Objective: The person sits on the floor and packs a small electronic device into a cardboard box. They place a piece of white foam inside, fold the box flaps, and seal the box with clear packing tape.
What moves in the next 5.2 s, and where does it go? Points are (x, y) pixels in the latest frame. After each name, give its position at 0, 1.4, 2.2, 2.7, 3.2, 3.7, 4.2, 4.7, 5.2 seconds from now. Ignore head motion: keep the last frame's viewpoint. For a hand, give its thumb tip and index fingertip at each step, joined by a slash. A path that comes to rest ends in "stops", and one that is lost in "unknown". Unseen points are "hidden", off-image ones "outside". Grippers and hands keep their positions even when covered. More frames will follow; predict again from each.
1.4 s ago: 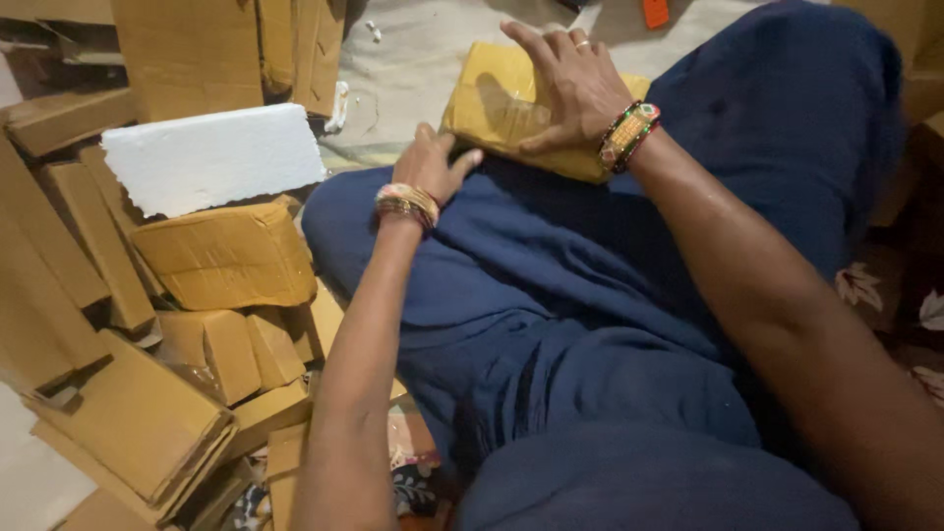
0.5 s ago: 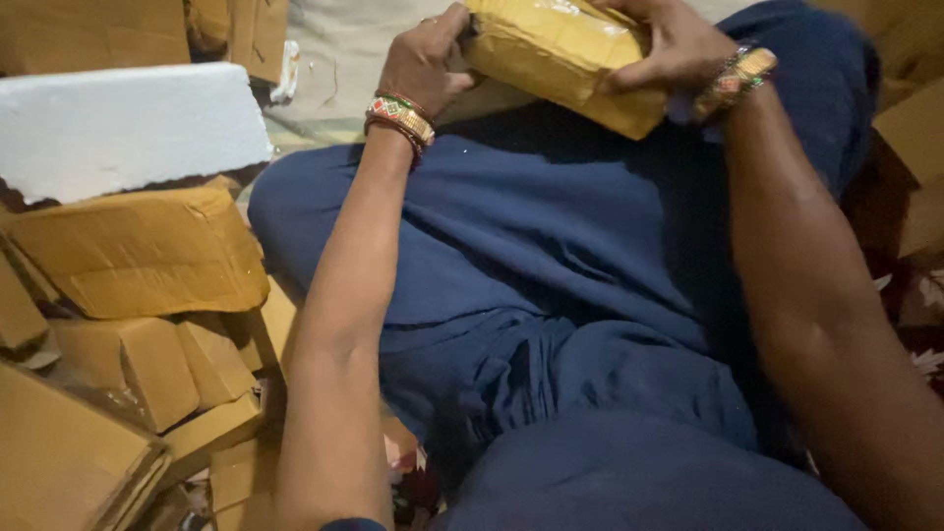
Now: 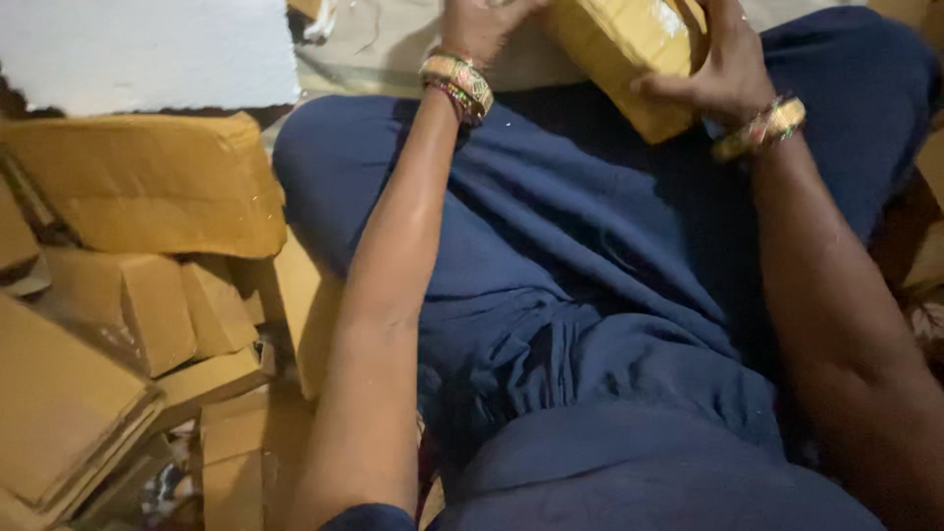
yellow-brown taped cardboard box: (631, 52) outside outside (671, 23) (666, 28) outside (708, 24) outside (752, 12)
right hand: (640, 92)/outside (690, 9)/outside (688, 6)/(697, 2) (687, 29)/outside (701, 14)/outside (726, 31)/outside outside outside outside

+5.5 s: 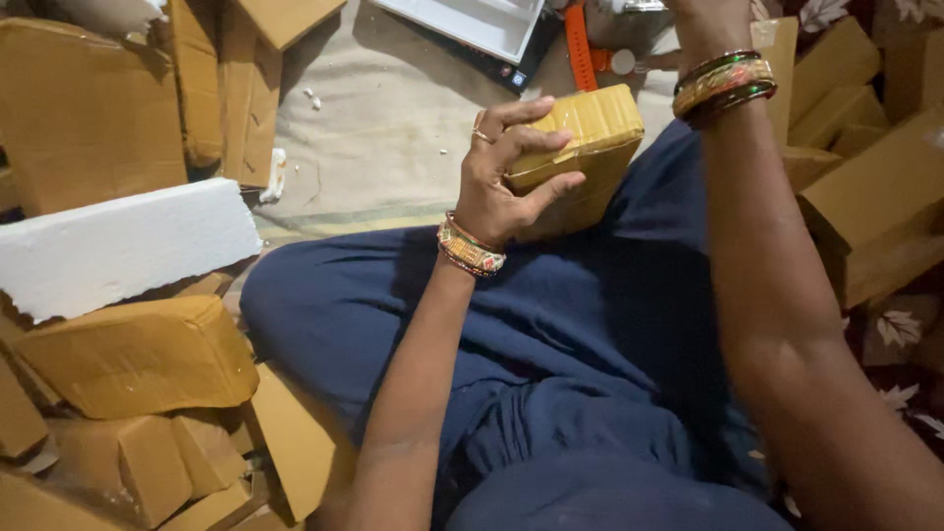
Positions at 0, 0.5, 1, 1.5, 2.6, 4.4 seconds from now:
yellow-brown taped cardboard box: (580, 156) (567, 158) (563, 150) (559, 151) (562, 159) (565, 158)
left hand: (577, 179)/(559, 139) (575, 161)/(541, 119) (573, 156)/(541, 114) (572, 153)/(539, 108) (574, 157)/(533, 96) (570, 181)/(509, 128)
right hand: (662, 10)/outside (701, 20)/(700, 12) (646, 32)/(659, 41) (653, 53)/(672, 58) (619, 101)/(681, 68) outside

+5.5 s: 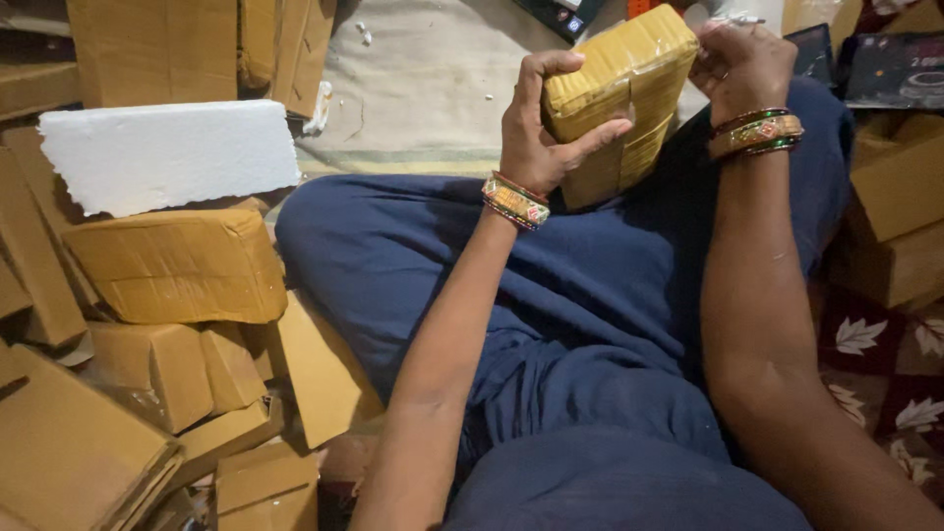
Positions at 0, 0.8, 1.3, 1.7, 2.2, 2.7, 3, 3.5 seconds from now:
yellow-brown taped cardboard box: (619, 103) (650, 149) (622, 130) (642, 202) (636, 196) (634, 196) (633, 193) (621, 191)
left hand: (623, 125)/(568, 64) (615, 188)/(646, 92) (640, 153)/(608, 76) (664, 214)/(653, 156) (658, 211)/(649, 147) (642, 195)/(633, 131) (652, 175)/(629, 133) (631, 137)/(624, 125)
right hand: (721, 29)/(720, 37) (831, 61)/(823, 65) (697, 98)/(701, 106) (723, 200)/(730, 183) (673, 169)/(688, 153) (666, 146)/outside (648, 154)/(710, 17) (634, 131)/(670, 74)

